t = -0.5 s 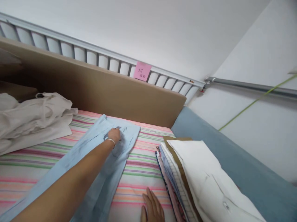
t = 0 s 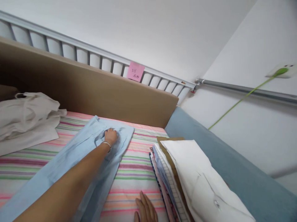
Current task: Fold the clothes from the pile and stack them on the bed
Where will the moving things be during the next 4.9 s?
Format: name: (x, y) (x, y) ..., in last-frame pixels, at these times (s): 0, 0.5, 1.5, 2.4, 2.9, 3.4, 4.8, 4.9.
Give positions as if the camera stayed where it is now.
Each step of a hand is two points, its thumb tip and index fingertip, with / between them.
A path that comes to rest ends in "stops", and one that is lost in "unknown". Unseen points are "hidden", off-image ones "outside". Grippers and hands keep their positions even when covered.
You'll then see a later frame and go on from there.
light blue shirt: (90, 170) (91, 168) (77, 182) (83, 183) (83, 183) (73, 191) outside outside
left hand: (118, 136)/(116, 134) (112, 125)/(113, 123) (97, 130)/(98, 128) (107, 132)/(108, 130) (107, 133)/(107, 126) (100, 136)/(103, 128) outside unknown

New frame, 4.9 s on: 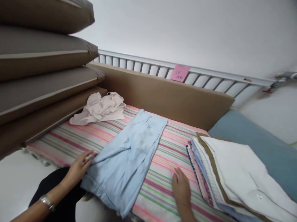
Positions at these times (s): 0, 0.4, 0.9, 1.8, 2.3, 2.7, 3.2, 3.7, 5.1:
light blue shirt: (130, 155) (126, 159) (121, 161) (128, 155) (136, 149) (136, 150) (133, 150) (132, 153) (131, 155)
left hand: (91, 158)/(92, 151) (72, 168)/(77, 161) (73, 172)/(78, 167) (119, 145)/(122, 141) (140, 132)/(142, 127) (147, 126)/(149, 124) (135, 128)/(136, 125) (131, 136)/(133, 130) (135, 135)/(137, 133)
right hand: (172, 174)/(172, 169) (126, 177)/(127, 180) (130, 183)/(129, 191) (136, 172)/(137, 178) (137, 172)/(139, 178) (137, 174)/(140, 181) (137, 176)/(139, 181) (140, 175)/(139, 180) (144, 137)/(143, 139)

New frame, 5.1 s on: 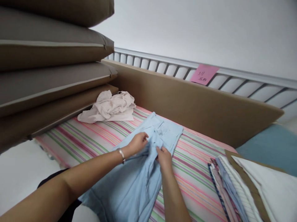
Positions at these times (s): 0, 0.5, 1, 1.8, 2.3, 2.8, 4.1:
light blue shirt: (139, 166) (140, 166) (142, 165) (141, 165) (139, 165) (137, 169) (131, 174)
left hand: (146, 143)/(149, 140) (147, 158)/(149, 154) (154, 151)/(154, 147) (151, 164)/(156, 160) (133, 165)/(141, 160) (121, 189)/(128, 176) (91, 186)/(92, 183)
right hand: (157, 146)/(155, 149) (160, 145)/(159, 150) (170, 150)/(167, 154) (159, 146)/(158, 149) (150, 160)/(151, 155) (146, 180)/(145, 169) outside

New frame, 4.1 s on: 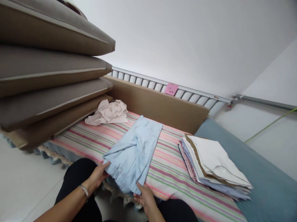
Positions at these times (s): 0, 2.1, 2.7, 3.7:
light blue shirt: (135, 151) (127, 139) (137, 137) (134, 139)
right hand: (136, 180)/(137, 183) (115, 157)/(108, 159) (142, 145)/(138, 146) (144, 146)/(143, 150)

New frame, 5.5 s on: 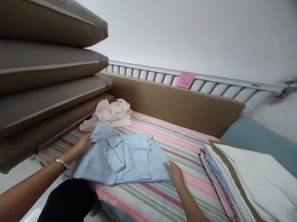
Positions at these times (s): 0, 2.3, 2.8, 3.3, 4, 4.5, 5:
light blue shirt: (124, 157) (131, 169) (115, 160) (109, 153) stops
right hand: (166, 163)/(165, 164) (173, 188)/(173, 190) (173, 186)/(173, 191) (168, 167)/(167, 172) (165, 151)/(163, 145) (162, 149)/(159, 148) (165, 165)/(164, 163)

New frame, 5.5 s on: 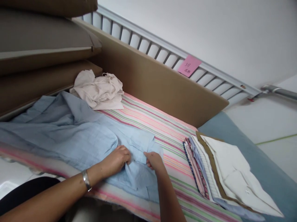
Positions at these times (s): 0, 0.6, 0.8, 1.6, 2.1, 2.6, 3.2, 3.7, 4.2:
light blue shirt: (88, 145) (93, 141) (92, 140) (92, 140) (94, 141) (93, 141) stops
left hand: (126, 160)/(130, 166) (133, 152)/(139, 150) (131, 151)/(136, 152) (132, 154)/(136, 153) (141, 157)/(142, 147) (142, 152)/(142, 144) (141, 144)/(139, 136) (148, 165)/(150, 157) (143, 154)/(144, 148)
right hand: (145, 153)/(147, 159) (138, 151)/(136, 150) (147, 150)/(145, 149) (142, 146)/(144, 151) (140, 149)/(138, 149) (137, 153)/(133, 146) (148, 147)/(146, 146) (160, 139)/(158, 139) (157, 135)/(162, 131)

